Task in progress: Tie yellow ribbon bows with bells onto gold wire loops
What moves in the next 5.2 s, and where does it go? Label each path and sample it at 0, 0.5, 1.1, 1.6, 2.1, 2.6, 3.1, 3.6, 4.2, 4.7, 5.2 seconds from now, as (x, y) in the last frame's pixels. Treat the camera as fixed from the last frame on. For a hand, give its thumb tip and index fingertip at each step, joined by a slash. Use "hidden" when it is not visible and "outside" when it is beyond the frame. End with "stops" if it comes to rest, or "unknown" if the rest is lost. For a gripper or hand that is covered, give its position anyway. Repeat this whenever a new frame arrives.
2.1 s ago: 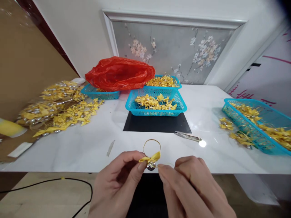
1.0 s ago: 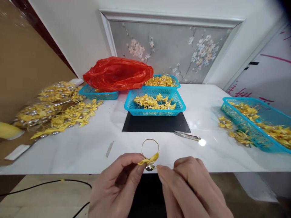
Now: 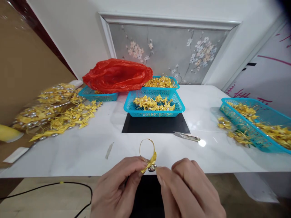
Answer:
yellow bow with bell on gold wire loop: (151, 161) (151, 161) (151, 162) (148, 162) (153, 170) (156, 174) (157, 180) (159, 180) (157, 176) (160, 177) (155, 173)
needle with yellow thread: (156, 168) (155, 170) (154, 172) (149, 186) (146, 183) (150, 188) (152, 195) (152, 193) (149, 192) (168, 156) (164, 154)
left hand: (139, 170)/(147, 168) (136, 175)/(150, 175) (139, 179)/(153, 178) (140, 166)/(146, 166) (146, 169)/(154, 173) (152, 171)/(153, 176) (153, 174)/(155, 181) (155, 174)/(158, 183) (152, 171)/(155, 181) (155, 176)/(156, 184) (159, 180)/(156, 175)
right hand: (165, 169)/(160, 174) (165, 172)/(159, 177) (164, 172)/(157, 178) (163, 176)/(159, 177) (158, 173)/(157, 179) (153, 170)/(155, 167) (155, 162)/(160, 166) (155, 176)/(162, 175) (154, 174)/(157, 174) (169, 145)/(171, 149) (165, 142)/(169, 145)

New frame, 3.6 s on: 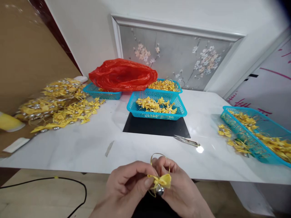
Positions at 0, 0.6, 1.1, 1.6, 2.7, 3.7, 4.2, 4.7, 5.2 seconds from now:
yellow bow with bell on gold wire loop: (160, 180) (157, 176) (161, 177) (156, 172) (156, 170) (152, 173) (148, 173) (152, 169) (151, 163)
needle with yellow thread: (152, 192) (149, 191) (170, 157) (166, 155) (169, 148) (171, 153) (170, 150) (171, 155) (170, 156)
left hand: (157, 174)/(159, 183) (153, 171)/(156, 180) (156, 176)/(157, 183) (160, 180)/(157, 175) (160, 181)/(155, 172) (157, 184)/(151, 175) (155, 187)/(146, 177) (148, 163)/(150, 168) (147, 160)/(149, 159)
right hand: (156, 176)/(162, 175) (155, 174)/(158, 175) (171, 146)/(172, 151) (167, 143)/(170, 147) (172, 144)/(173, 146) (176, 152)/(172, 158) (175, 147)/(171, 148) (175, 152)/(195, 128) (171, 168)/(159, 171)

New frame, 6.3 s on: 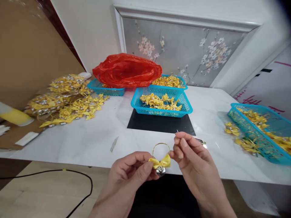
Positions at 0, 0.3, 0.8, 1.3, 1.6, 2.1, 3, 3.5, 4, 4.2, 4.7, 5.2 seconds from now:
yellow bow with bell on gold wire loop: (161, 162) (160, 166) (161, 163) (153, 158) (155, 160) (153, 155) (148, 156) (149, 156) (149, 157) (147, 159) (149, 154) (153, 158)
needle with yellow thread: (178, 134) (168, 152) (169, 162) (163, 157) (164, 152) (175, 145) (150, 156) (151, 158) (151, 157) (150, 158) (150, 159) (155, 156)
left hand: (155, 160)/(156, 163) (156, 160)/(156, 162) (160, 165)/(158, 158) (155, 159)/(154, 148) (153, 164)/(153, 149) (152, 159)/(157, 166) (150, 162)/(153, 174) (147, 154)/(149, 163) (149, 157)/(150, 166) (147, 155)/(148, 167) (147, 158)/(153, 161) (150, 158)/(153, 167)
right hand: (182, 139)/(177, 137) (174, 146)/(165, 145) (164, 168)/(157, 156) (163, 154)/(155, 159) (163, 150)/(158, 147) (184, 154)/(173, 141) (164, 159)/(151, 155) (163, 157)/(149, 158) (162, 160)/(151, 157) (163, 159)/(150, 160) (159, 161)/(148, 159) (163, 154)/(155, 160)

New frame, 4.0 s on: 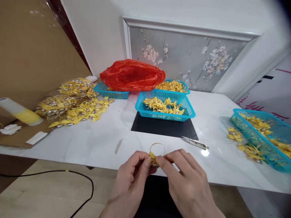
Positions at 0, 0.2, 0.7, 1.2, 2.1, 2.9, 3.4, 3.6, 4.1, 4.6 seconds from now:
yellow bow with bell on gold wire loop: (154, 158) (153, 160) (154, 155) (158, 159) (161, 160) (165, 163) (164, 166) (161, 167) stops
needle with yellow thread: (156, 159) (155, 160) (156, 160) (161, 157) (167, 153) (161, 167) (166, 164) (167, 164) (171, 158) (166, 159)
left hand: (154, 158)/(155, 167) (152, 156)/(153, 168) (152, 159)/(158, 163) (155, 159)/(158, 168) (158, 159)/(161, 171) (157, 163)/(156, 169) (161, 162)/(163, 162) (166, 160)/(166, 175) (165, 159)/(167, 166) (166, 161)/(164, 174)
right hand: (167, 162)/(156, 158) (168, 161)/(155, 162) (164, 163)/(154, 160) (168, 156)/(161, 161) (173, 153)/(167, 159) (177, 157)/(170, 167) (173, 166)/(164, 171) (174, 162)/(167, 168) (177, 157)/(174, 165) (172, 156)/(169, 165)

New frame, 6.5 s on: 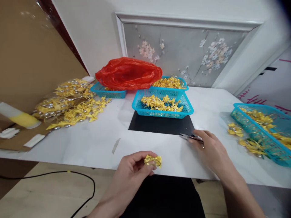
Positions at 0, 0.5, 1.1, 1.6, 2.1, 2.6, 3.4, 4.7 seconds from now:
yellow bow with bell on gold wire loop: (153, 161) (154, 151) (153, 141) (154, 142) (155, 143) (155, 144) (150, 132) (72, 137)
metal thread snips: (192, 138) (184, 150) (166, 147) (165, 146) (164, 147) (165, 146) (175, 142) hidden
needle with yellow thread: (164, 158) (153, 163) (150, 161) (150, 166) (154, 166) (156, 163) (143, 150) (49, 174)
left hand: (158, 161)/(159, 159) (153, 151)/(156, 145) (153, 142)/(154, 135) (150, 142)/(154, 135) (150, 144)/(155, 136) (150, 145)/(155, 137) (153, 131)/(151, 126) (39, 169)/(54, 158)
right hand: (191, 138)/(190, 134) (187, 150)/(180, 151) (173, 148)/(164, 151) (171, 146)/(164, 155) (170, 146)/(164, 156) (169, 145)/(163, 156) (178, 141)/(173, 140) (69, 134)/(77, 132)

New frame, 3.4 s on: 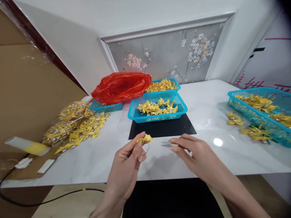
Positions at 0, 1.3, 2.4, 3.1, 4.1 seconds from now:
yellow bow with bell on gold wire loop: (144, 140) (80, 156) hidden hidden hidden
metal thread snips: (174, 145) hidden (196, 144) stops
needle with yellow thread: (139, 159) (63, 195) (114, 162) (124, 173) (140, 162)
left hand: (145, 140)/(145, 134) (54, 192)/(66, 179) (106, 162)/(100, 157) (120, 185)/(120, 194) (140, 172)/(141, 178)
right hand: (175, 144)/(171, 143) (77, 154)/(83, 151) (123, 153)/(123, 158) (118, 164)/(131, 162) (147, 144)/(138, 143)

